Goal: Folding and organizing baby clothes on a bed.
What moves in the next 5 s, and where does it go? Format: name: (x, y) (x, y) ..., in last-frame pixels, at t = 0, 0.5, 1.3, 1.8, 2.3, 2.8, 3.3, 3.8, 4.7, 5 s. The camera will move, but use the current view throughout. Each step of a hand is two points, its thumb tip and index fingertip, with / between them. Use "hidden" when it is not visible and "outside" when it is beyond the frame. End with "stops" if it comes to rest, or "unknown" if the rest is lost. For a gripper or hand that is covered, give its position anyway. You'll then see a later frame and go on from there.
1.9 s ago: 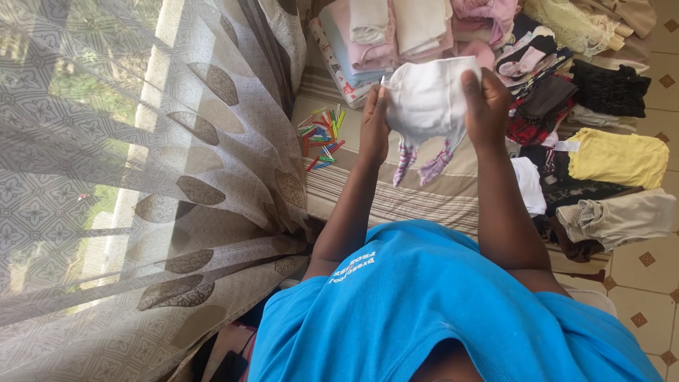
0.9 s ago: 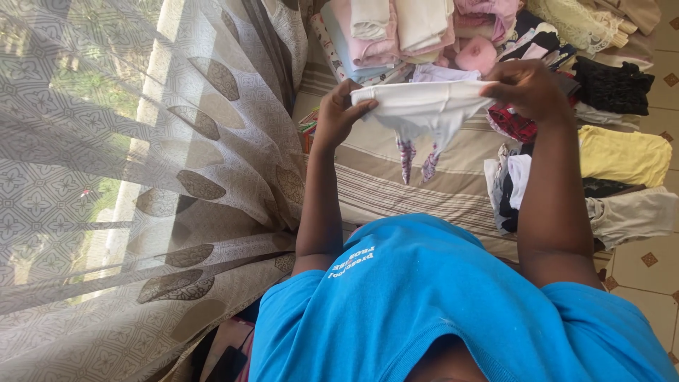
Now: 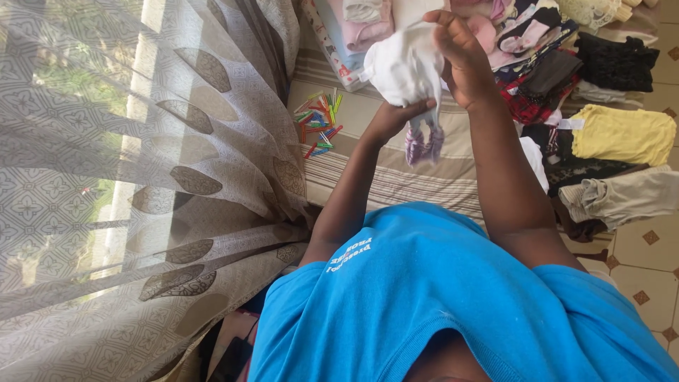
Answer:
white baby tights with pink patterned legs: (410, 83) (398, 71) (368, 79) (384, 71) (375, 91) (320, 55) (390, 61) (415, 75) (399, 101) (416, 69)
left hand: (431, 108)/(430, 91) (417, 72)/(413, 63) (330, 51)/(328, 49) (396, 65)/(398, 57) (351, 58)/(356, 53) (306, 52)/(308, 41) (373, 60)/(376, 48) (391, 76)/(401, 66) (410, 69)/(416, 52) (389, 64)/(402, 51)
right hand: (437, 38)/(430, 20) (416, 100)/(416, 89) (516, 118)/(517, 120) (411, 115)/(407, 103) (397, 128)/(393, 131) (466, 161)/(468, 161) (438, 98)/(437, 88) (435, 64)/(429, 48) (395, 87)/(407, 51) (414, 48)/(420, 24)

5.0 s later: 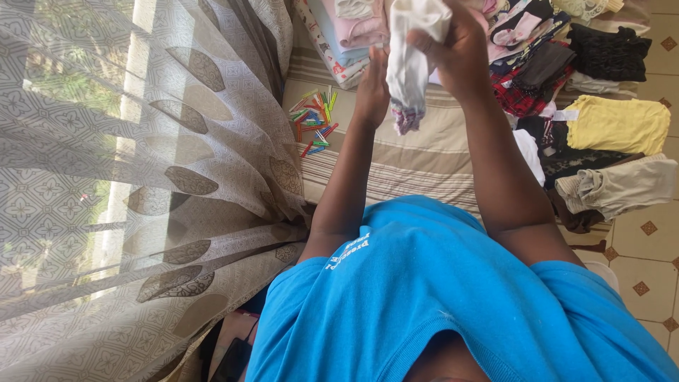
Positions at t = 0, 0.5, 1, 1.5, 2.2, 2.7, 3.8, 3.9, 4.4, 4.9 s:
white baby tights with pink patterned legs: (412, 64) (451, 75) (474, 94) (439, 119) (427, 146) (473, 168) (561, 171) (575, 161) stops
left hand: (385, 60)/(398, 46) (456, 124)/(464, 105) (466, 129)/(469, 109) (433, 103)/(438, 101) (405, 112)/(408, 111) (440, 144)/(435, 152) (428, 207)/(428, 208) (425, 207)/(425, 208) (440, 221)/(439, 224) (468, 250)/(468, 252)
right hand: (408, 43)/(413, 19) (486, 7)/(488, 4) (489, 78)/(488, 72) (452, 119)/(436, 115) (424, 189)/(416, 187) (454, 210)/(452, 203) (533, 208)/(536, 214) (526, 214)/(530, 220) (495, 313)/(491, 319) (485, 330)/(481, 333)

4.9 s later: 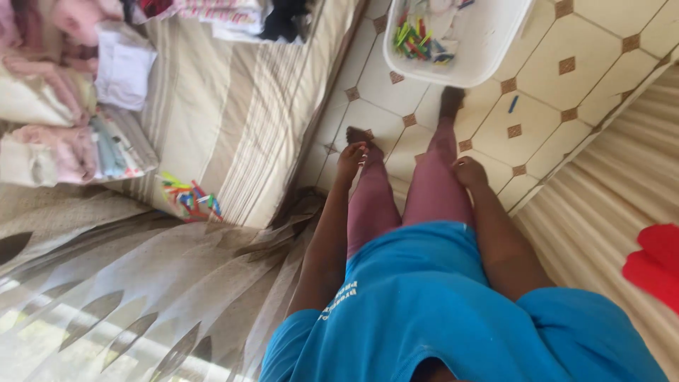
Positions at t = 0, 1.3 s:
white plastic laundry basket: (456, 34) (424, 158)
left hand: (360, 146)/(363, 142) (332, 213)/(329, 194)
right hand: (448, 162)/(449, 163) (586, 169)/(562, 131)

